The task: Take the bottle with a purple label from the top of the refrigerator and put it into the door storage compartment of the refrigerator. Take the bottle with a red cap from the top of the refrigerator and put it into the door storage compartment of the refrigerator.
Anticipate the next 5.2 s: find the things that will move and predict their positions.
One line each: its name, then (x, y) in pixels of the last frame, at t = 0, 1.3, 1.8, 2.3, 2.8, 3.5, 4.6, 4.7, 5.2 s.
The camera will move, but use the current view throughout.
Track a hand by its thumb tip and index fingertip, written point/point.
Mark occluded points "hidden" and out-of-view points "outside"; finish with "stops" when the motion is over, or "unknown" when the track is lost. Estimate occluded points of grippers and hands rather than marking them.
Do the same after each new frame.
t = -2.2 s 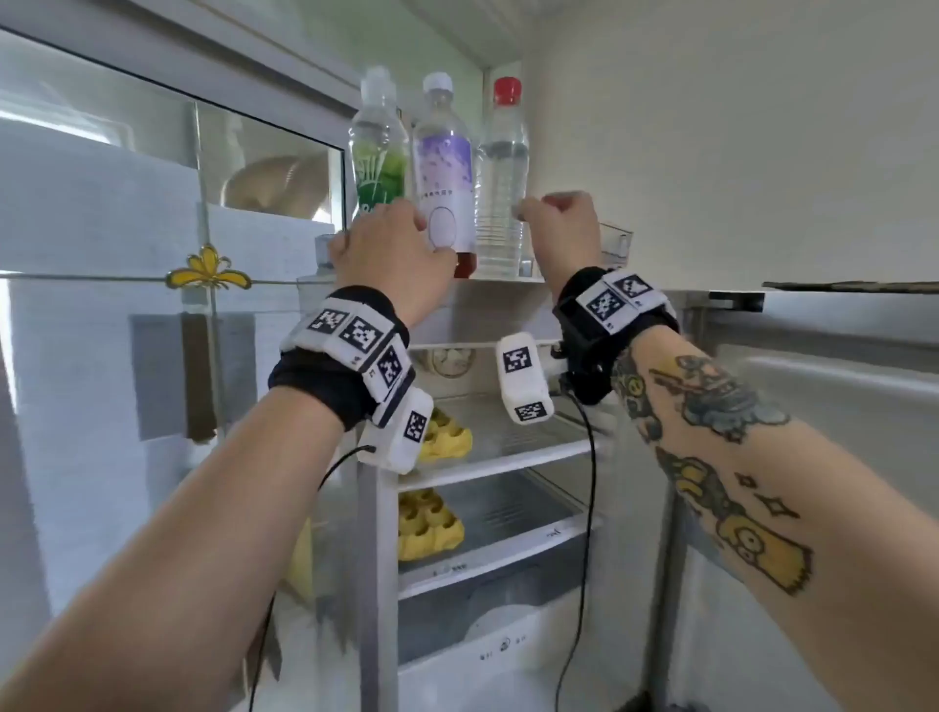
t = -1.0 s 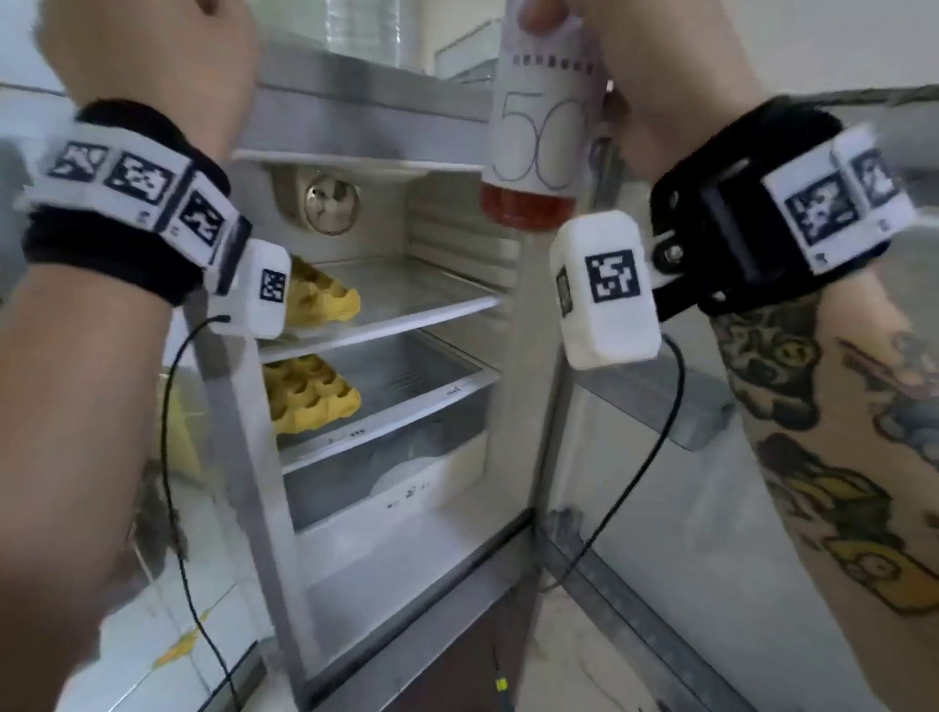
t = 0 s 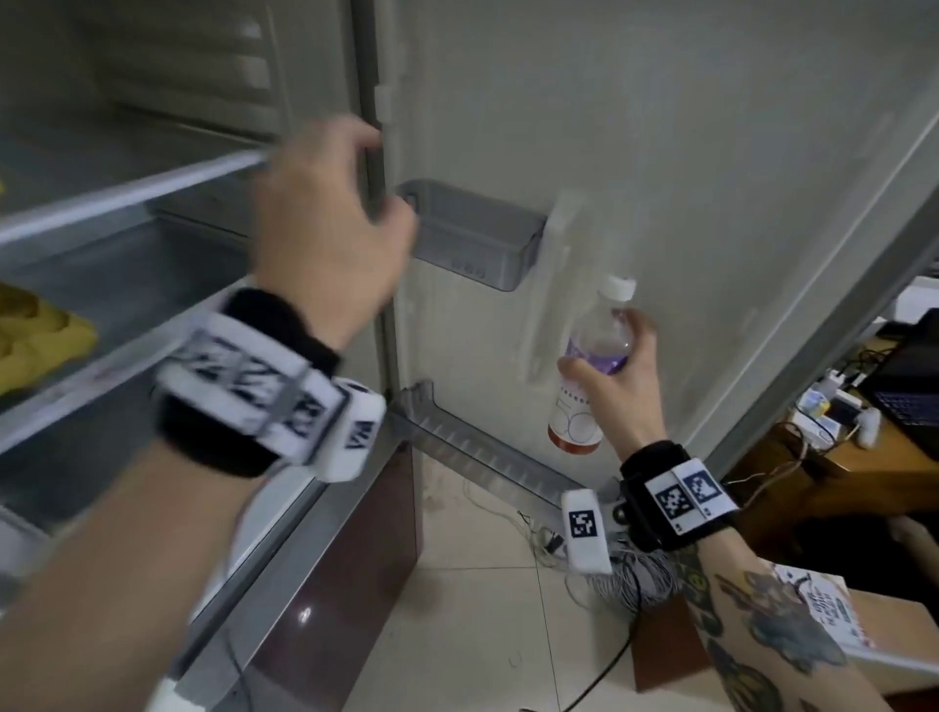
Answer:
clear bottle with red cap: hidden hidden hidden hidden hidden hidden (571, 368) (564, 381) (559, 406)

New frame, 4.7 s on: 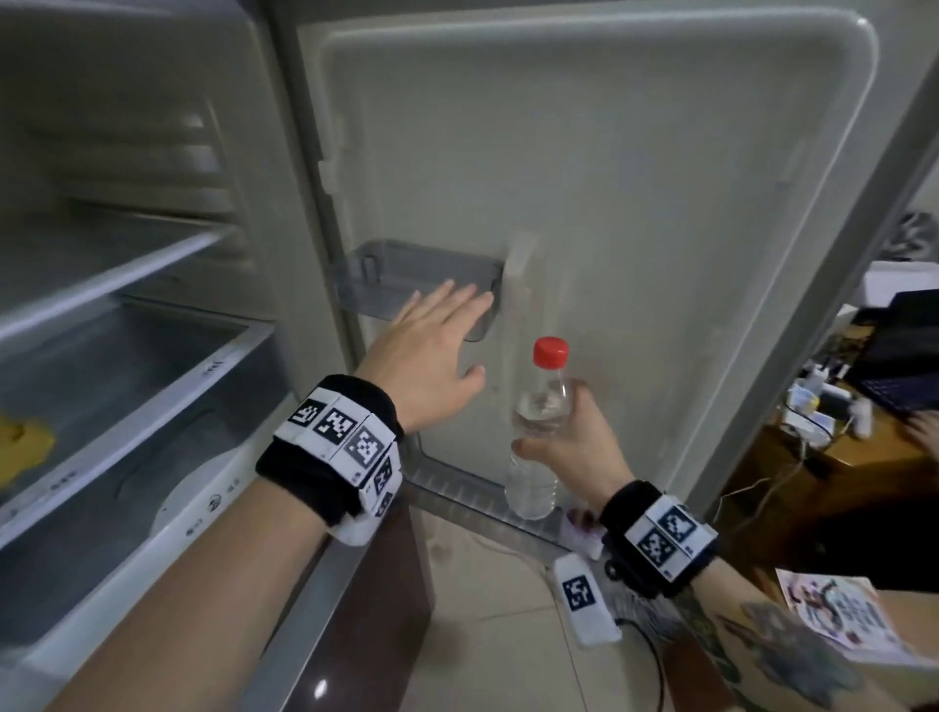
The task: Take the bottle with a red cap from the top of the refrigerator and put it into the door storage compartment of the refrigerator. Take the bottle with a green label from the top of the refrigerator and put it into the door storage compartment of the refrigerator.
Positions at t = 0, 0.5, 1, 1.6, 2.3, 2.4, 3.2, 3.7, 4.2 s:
clear bottle with red cap: (540, 429) (543, 450) (555, 454) (564, 460) (571, 456) stops
left hand: (484, 359)/(490, 284) (510, 363)/(506, 278) (517, 358)/(512, 276) (516, 359)/(512, 275) (344, 272)/(321, 184) (204, 217)/(162, 110) unknown
right hand: (514, 445)/(544, 389) (520, 445)/(550, 415) (537, 450)/(559, 423) (554, 440)/(565, 435) (466, 319)/(471, 304) (351, 280)/(351, 259) unknown

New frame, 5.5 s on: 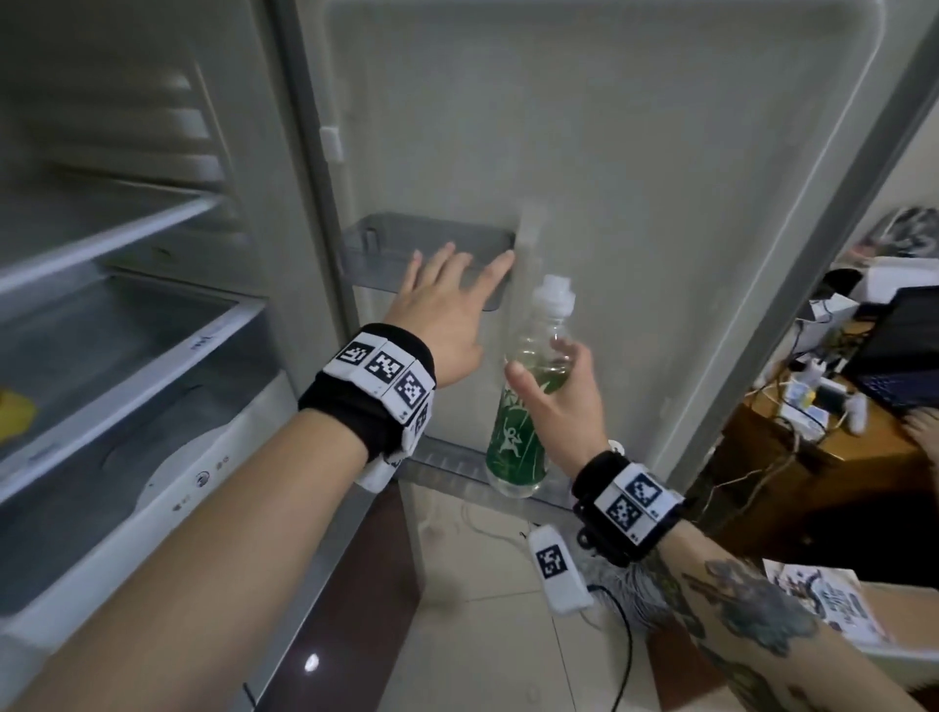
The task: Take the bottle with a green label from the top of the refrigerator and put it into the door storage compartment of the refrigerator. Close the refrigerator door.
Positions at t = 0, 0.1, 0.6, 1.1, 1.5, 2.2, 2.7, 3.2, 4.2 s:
bottle with purple label: hidden (606, 473) (606, 473) (606, 473) (606, 473) (606, 473) (586, 529) (403, 703) hidden
clear bottle with red cap: (564, 442) (564, 442) (564, 442) (564, 442) (564, 442) (564, 442) (543, 489) (392, 594) hidden
bottle with green label: (531, 389) (525, 396) (502, 430) (501, 438) (511, 445) (511, 445) (492, 471) (368, 541) hidden
refrigerator door: (587, 242) (587, 242) (587, 242) (587, 242) (587, 242) (569, 238) (560, 266) (451, 416) outside
left hand: (472, 339)/(507, 246) (464, 340)/(505, 247) (461, 337)/(503, 251) (463, 337)/(503, 250) (468, 337)/(501, 248) (494, 344)/(494, 256) (513, 373)/(487, 287) outside outside
right hand: (505, 362)/(546, 337) (497, 373)/(536, 355) (478, 438)/(515, 403) (500, 436)/(519, 394) (530, 416)/(555, 374) (792, 342)/(769, 338) (796, 383)/(758, 388) (630, 693)/(666, 596) outside

